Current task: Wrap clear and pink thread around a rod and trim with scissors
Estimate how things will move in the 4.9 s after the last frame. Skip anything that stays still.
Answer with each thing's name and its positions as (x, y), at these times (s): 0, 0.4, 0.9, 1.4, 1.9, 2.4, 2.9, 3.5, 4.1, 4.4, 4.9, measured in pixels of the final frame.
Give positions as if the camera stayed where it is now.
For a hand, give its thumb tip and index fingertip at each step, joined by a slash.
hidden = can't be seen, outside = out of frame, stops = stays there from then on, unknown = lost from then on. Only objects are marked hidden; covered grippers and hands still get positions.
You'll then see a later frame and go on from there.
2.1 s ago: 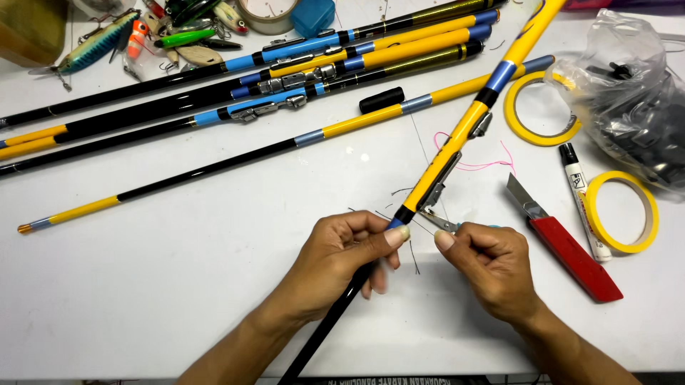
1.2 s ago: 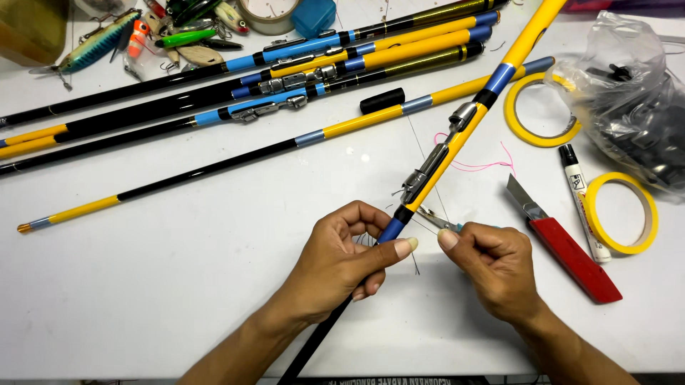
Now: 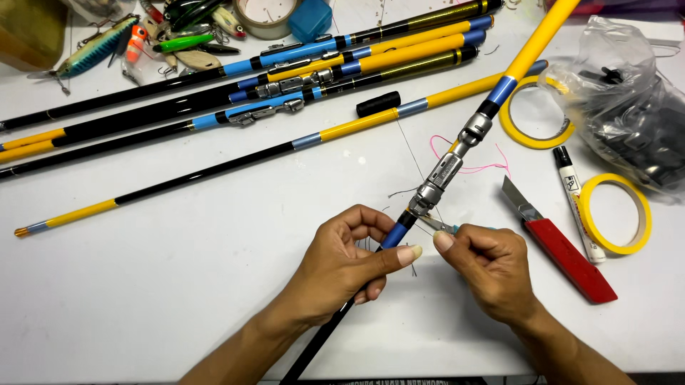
yellow and black fishing rod with metal reel seat: (433, 185) (425, 179) (424, 177) (436, 186) (429, 183) (426, 183) (425, 184) (421, 181) (413, 177) (407, 175) (419, 181)
left hand: (410, 247)/(398, 238) (393, 228)/(406, 239) (388, 223)/(402, 243) (400, 234)/(414, 247) (400, 236)/(398, 245) (393, 228)/(406, 248) (404, 236)/(396, 253) (402, 241)/(396, 229) (396, 237)/(393, 234) (394, 237)/(375, 220) (399, 241)/(387, 237)

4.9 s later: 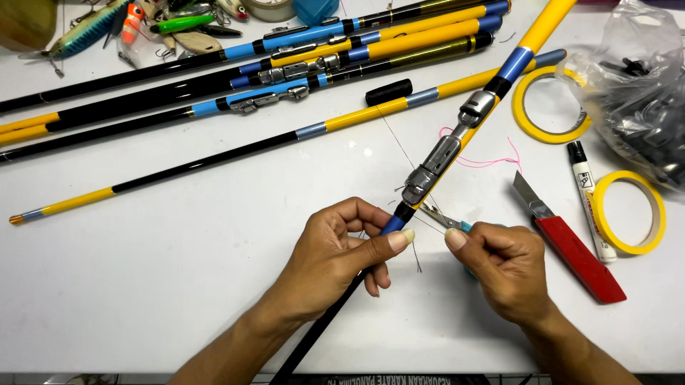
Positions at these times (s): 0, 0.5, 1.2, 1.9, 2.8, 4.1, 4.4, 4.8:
yellow and black fishing rod with metal reel seat: (430, 175) (435, 178) (432, 176) (418, 165) (425, 169) (439, 179) (440, 181) (434, 172)
left hand: (408, 238)/(395, 233) (416, 247)/(396, 224) (411, 238)/(398, 235) (406, 234)/(378, 219) (412, 243)/(386, 225) (406, 227)/(413, 245) (417, 246)/(394, 244) (405, 233)/(396, 243)
right hand: (452, 236)/(485, 272) (446, 237)/(485, 272) (449, 235)/(487, 270) (453, 232)/(487, 269) (451, 233)/(485, 270) (450, 234)/(484, 270) (450, 237)/(478, 272) (457, 235)/(467, 253)

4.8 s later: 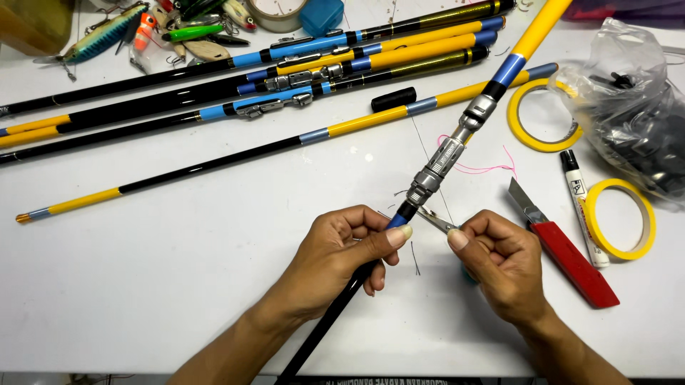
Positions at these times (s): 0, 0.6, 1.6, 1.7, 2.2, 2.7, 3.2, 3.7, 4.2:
yellow and black fishing rod with metal reel seat: (432, 175) (432, 176) (429, 174) (429, 174) (425, 171) (434, 180) (442, 182) (425, 175) (398, 157)
thin dark wrapping thread: (432, 221) (432, 221) (430, 220) (430, 220) (428, 219) (431, 223) (433, 222) (423, 220) (387, 200)
left hand: (404, 233)/(395, 243) (397, 223)/(414, 237) (392, 218)/(411, 239) (400, 224)/(402, 231) (404, 231)/(390, 222) (399, 228)/(416, 244) (410, 246)/(415, 207) (394, 236)/(404, 201) (374, 221)/(381, 182)
right hand: (454, 237)/(464, 255) (450, 235)/(468, 260) (450, 235)/(471, 263) (449, 235)/(470, 264) (450, 234)/(471, 264) (451, 236)/(469, 265) (448, 235)/(466, 263) (437, 233)/(454, 257) (409, 282)/(419, 256)

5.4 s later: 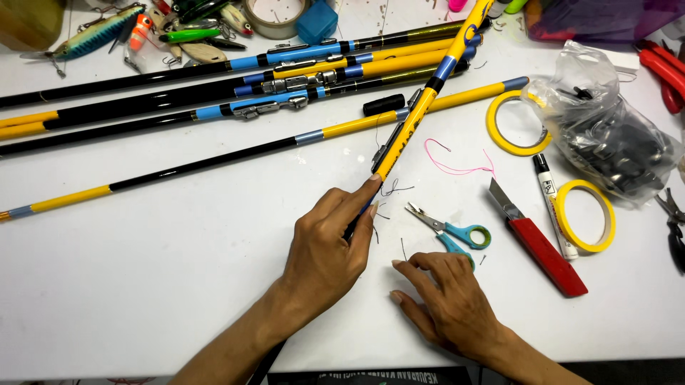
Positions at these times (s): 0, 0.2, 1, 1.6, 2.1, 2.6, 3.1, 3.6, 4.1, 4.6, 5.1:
yellow and black fishing rod with metal reel seat: (394, 150) (392, 150) (391, 148) (393, 147) (386, 150) (370, 145) (375, 148) (379, 151) (383, 154) stops
pink thread loop: (452, 171) (452, 171) (452, 171) (452, 171) (452, 171) (442, 165) (443, 166) (394, 154) (385, 196) (378, 188) (376, 193)
left hand: (370, 211)/(376, 175) (370, 211)/(374, 173) (369, 208)/(373, 172) (370, 207)/(376, 172) (365, 210)/(369, 175) (351, 204)/(353, 169) (355, 208)/(359, 174) (358, 213)/(363, 179) (397, 246)/(367, 183) (358, 218)/(366, 182) (357, 220)/(367, 185)
right hand: (396, 291)/(397, 264) (395, 293)/(397, 266) (412, 270)/(413, 255) (449, 197)/(449, 183) (501, 198)/(498, 194) (456, 154)/(459, 149) (466, 137)/(471, 137) (373, 139)/(382, 120) (399, 221)/(418, 215) (390, 225)/(421, 212) (392, 185)/(411, 190)

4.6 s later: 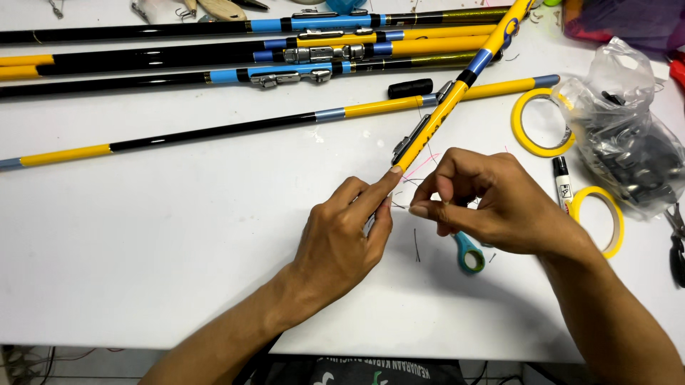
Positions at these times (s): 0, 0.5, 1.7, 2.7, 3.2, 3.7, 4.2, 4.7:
yellow and black fishing rod with metal reel seat: (416, 141) (418, 143) (412, 131) (423, 133) (424, 135) (428, 148) (420, 143) (430, 151)
pink thread loop: (412, 175) (407, 181) (397, 195) (409, 188) (410, 188) (404, 199) (383, 190) (398, 190)
thin dark wrapping thread: hidden hidden (403, 184) (428, 201) (430, 203) stops
left hand: (382, 205)/(397, 168) (381, 206)/(398, 171) (379, 194)/(391, 156) (390, 197)/(401, 158) (392, 198)/(401, 161) (399, 200)/(384, 159) (398, 218)/(386, 179) (403, 200)/(387, 210)
right hand: (419, 215)/(455, 204) (422, 174)/(446, 181) (432, 216)/(411, 208) (486, 243)/(504, 278) (484, 238)/(505, 273) (474, 232)/(498, 265) (464, 232)/(492, 261) (463, 229)/(493, 258)

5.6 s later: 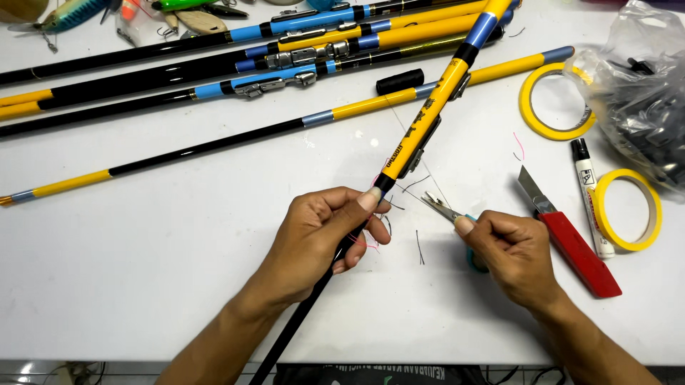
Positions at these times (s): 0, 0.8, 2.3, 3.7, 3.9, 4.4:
yellow and black fishing rod with metal reel seat: (408, 148) (407, 148) (412, 152) (420, 159) (427, 165) (426, 166)
pink thread loop: (374, 190) (365, 211) (377, 200) (382, 207) (391, 209) (388, 216)
thin dark wrapping thread: (424, 202) (425, 203) (425, 206) (427, 212) (429, 215) (428, 217)
left hand: (372, 195)/(389, 218) (394, 215)/(365, 207) (401, 221)/(379, 203) (396, 216)/(387, 206) (403, 221)/(390, 228) (409, 231)/(378, 218)

